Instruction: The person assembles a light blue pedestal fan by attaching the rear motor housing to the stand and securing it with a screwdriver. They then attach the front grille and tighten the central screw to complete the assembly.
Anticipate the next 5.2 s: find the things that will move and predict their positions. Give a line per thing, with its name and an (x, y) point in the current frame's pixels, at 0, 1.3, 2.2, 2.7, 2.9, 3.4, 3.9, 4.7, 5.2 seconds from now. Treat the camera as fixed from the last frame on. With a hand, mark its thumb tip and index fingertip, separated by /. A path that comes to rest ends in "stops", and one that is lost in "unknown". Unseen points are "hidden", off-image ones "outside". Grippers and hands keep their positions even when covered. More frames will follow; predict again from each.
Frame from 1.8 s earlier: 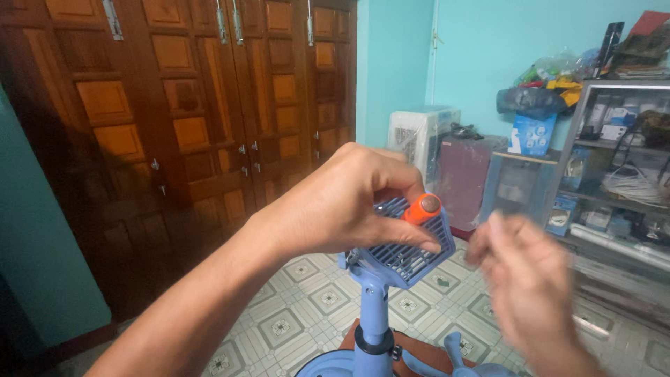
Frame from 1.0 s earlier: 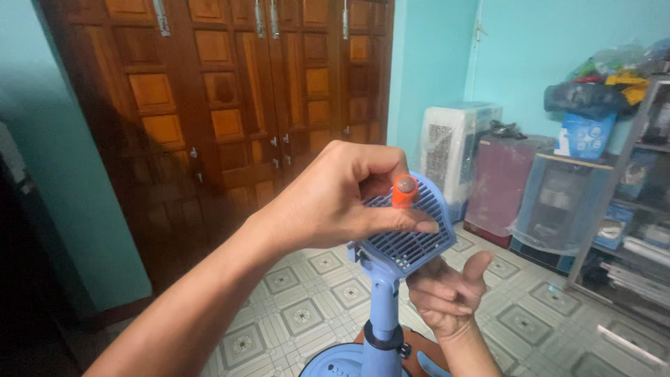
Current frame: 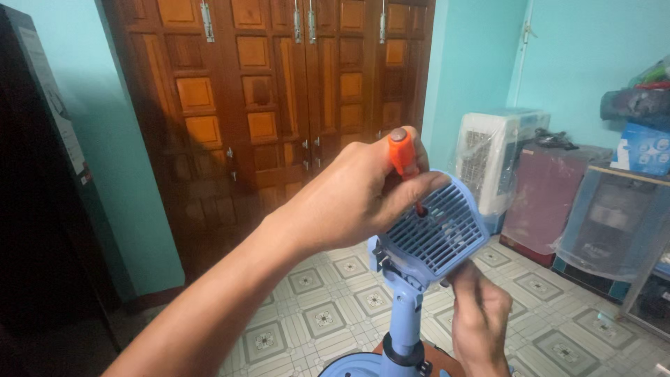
orange screwdriver: (406, 165) (418, 201) (380, 251) (386, 287) (400, 260) (418, 207) (434, 198) (397, 150) (403, 139)
light blue vented motor housing: (433, 227) (441, 244) (424, 254) (430, 258) (436, 248) (465, 241) (443, 241) (442, 218) (435, 218)
left hand: (436, 185)/(413, 181) (452, 219)/(424, 218) (419, 257)/(387, 252) (433, 286)/(405, 282) (447, 262)/(413, 255) (454, 216)/(416, 222) (471, 212)/(442, 211) (436, 146)/(408, 162) (439, 142)/(411, 158)
right hand: (469, 272)/(442, 260) (475, 279)/(446, 271) (433, 196)/(422, 216) (418, 183)/(414, 210) (424, 180)/(416, 209) (530, 214)/(504, 216) (509, 263)/(444, 261) (501, 241)/(437, 235) (457, 255)/(444, 274)

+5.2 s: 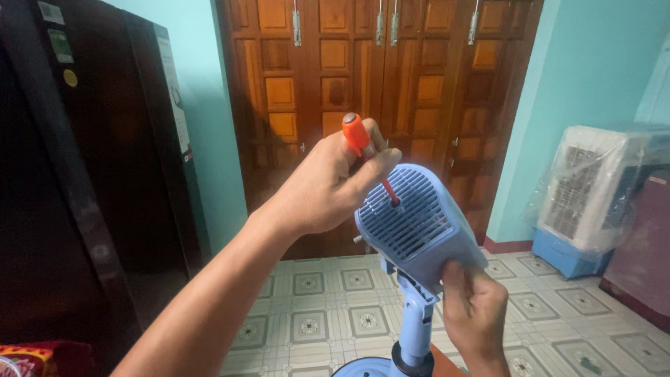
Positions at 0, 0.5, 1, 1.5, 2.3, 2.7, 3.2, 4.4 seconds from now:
orange screwdriver: (367, 153) (362, 150) (358, 149) (375, 166) (402, 275) (416, 311) (411, 314) (524, 361)
light blue vented motor housing: (418, 225) (415, 223) (418, 221) (423, 227) (385, 229) (408, 253) (414, 253) (426, 259)
left hand: (393, 158)/(376, 169) (389, 153)/(374, 169) (384, 148)/(366, 169) (405, 174)/(389, 180) (403, 298)/(403, 259) (413, 329)/(399, 213) (423, 319)/(402, 217) (425, 333)/(436, 214)
right hand: (452, 266)/(441, 284) (521, 271)/(453, 254) (523, 262)/(458, 261) (488, 268)/(447, 251) (379, 281)/(401, 252) (402, 334)/(433, 327) (418, 344)/(420, 334) (540, 376)/(594, 367)

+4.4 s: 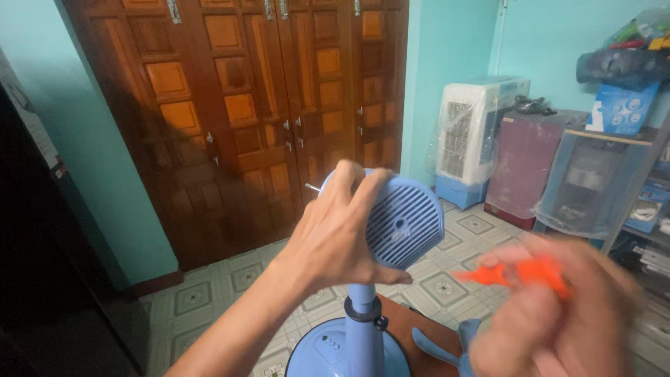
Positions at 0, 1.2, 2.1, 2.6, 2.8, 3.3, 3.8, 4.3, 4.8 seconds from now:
orange screwdriver: (508, 274) (440, 236) (443, 244) (442, 228) (444, 225) (440, 229) (441, 220) (434, 226) (430, 221)
light blue vented motor housing: (389, 216) (390, 223) (387, 221) (387, 209) (390, 208) (388, 208) (387, 205) (382, 205) (380, 203)
left hand: (402, 283)/(391, 171) (299, 154)/(303, 164) (333, 189)/(333, 189) (334, 190)/(334, 185) (333, 192)/(334, 185) (331, 187)/(335, 183) (330, 189)/(334, 188) (315, 208)/(324, 234) (309, 179)/(350, 190)
right hand: (526, 281)/(559, 261) (388, 264)/(425, 181) (397, 259)/(428, 197) (395, 249)/(427, 181) (399, 246)/(425, 184) (394, 246)/(424, 185) (396, 242)/(420, 181) (387, 252)/(429, 178) (387, 243)/(419, 179)

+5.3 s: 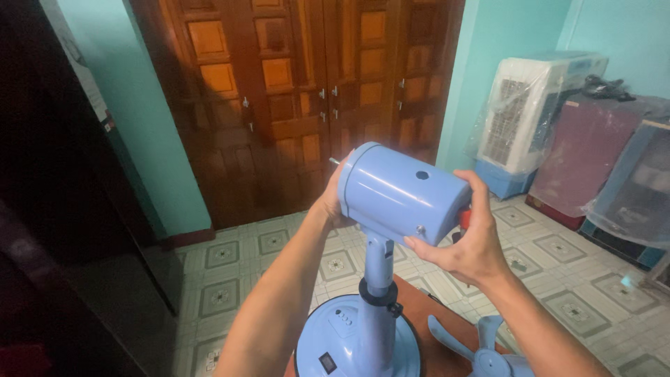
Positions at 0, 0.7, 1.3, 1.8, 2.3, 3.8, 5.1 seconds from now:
orange screwdriver: (465, 222) (453, 221) (453, 225) (453, 225) (453, 225) (429, 333) (441, 263)
light blue vented motor housing: (407, 195) (398, 192) (399, 192) (399, 194) (399, 192) (402, 190) (383, 198)
left hand: (349, 146)/(390, 164) (349, 139)/(386, 160) (354, 137)/(382, 152) (367, 149)/(382, 154) (338, 139)/(381, 156) (395, 261)/(377, 251) (358, 235)/(356, 206)
right hand: (409, 240)/(453, 171) (399, 236)/(447, 169) (400, 240)/(449, 173) (399, 241)/(448, 174) (401, 241)/(452, 171) (374, 305)/(379, 281) (435, 198)/(417, 198)

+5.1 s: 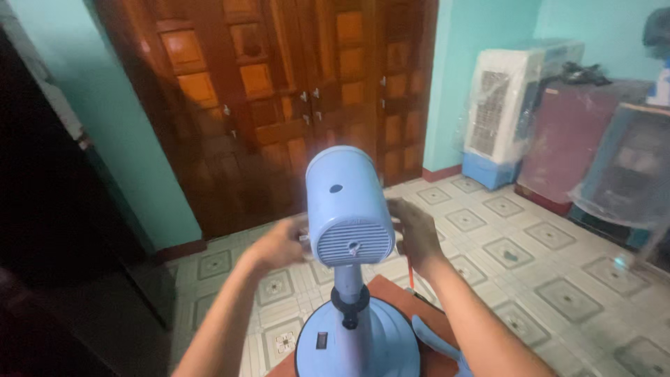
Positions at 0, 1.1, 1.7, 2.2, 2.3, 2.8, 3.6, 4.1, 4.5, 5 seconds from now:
orange screwdriver: (410, 270) (394, 212) (398, 217) (397, 230) (400, 224) (406, 220) (422, 251) (390, 272) (393, 273) (423, 252)
light blue vented motor housing: (349, 209) (354, 197) (358, 197) (350, 197) (349, 198) (360, 201) (363, 199) stops
left hand: (324, 248)/(323, 219) (397, 227)/(349, 161) (403, 208)/(360, 156) (391, 196)/(346, 154) (387, 173)/(346, 154) (374, 162)/(339, 181) (334, 148)/(361, 165) (325, 149)/(365, 166) stops
right hand: (400, 206)/(385, 206) (371, 150)/(353, 174) (376, 151)/(349, 172) (383, 175)/(358, 194) (387, 169)/(361, 188) (380, 158)/(358, 175) (416, 181)/(396, 202) (353, 233)/(366, 215) (360, 237)/(372, 219) (398, 214)/(404, 195)

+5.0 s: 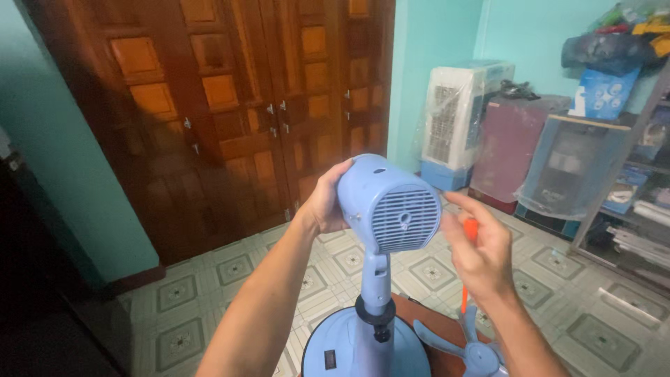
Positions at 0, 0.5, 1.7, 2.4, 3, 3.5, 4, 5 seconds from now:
orange screwdriver: (469, 257) (451, 238) (451, 214) (445, 210) (431, 230) stops
right hand: (440, 220)/(438, 200) (415, 196)/(410, 177) (458, 218)/(480, 195) (446, 212)/(473, 196) (417, 246)/(448, 225) (421, 258)/(433, 241) (431, 255)/(448, 238) (433, 251)/(451, 228)

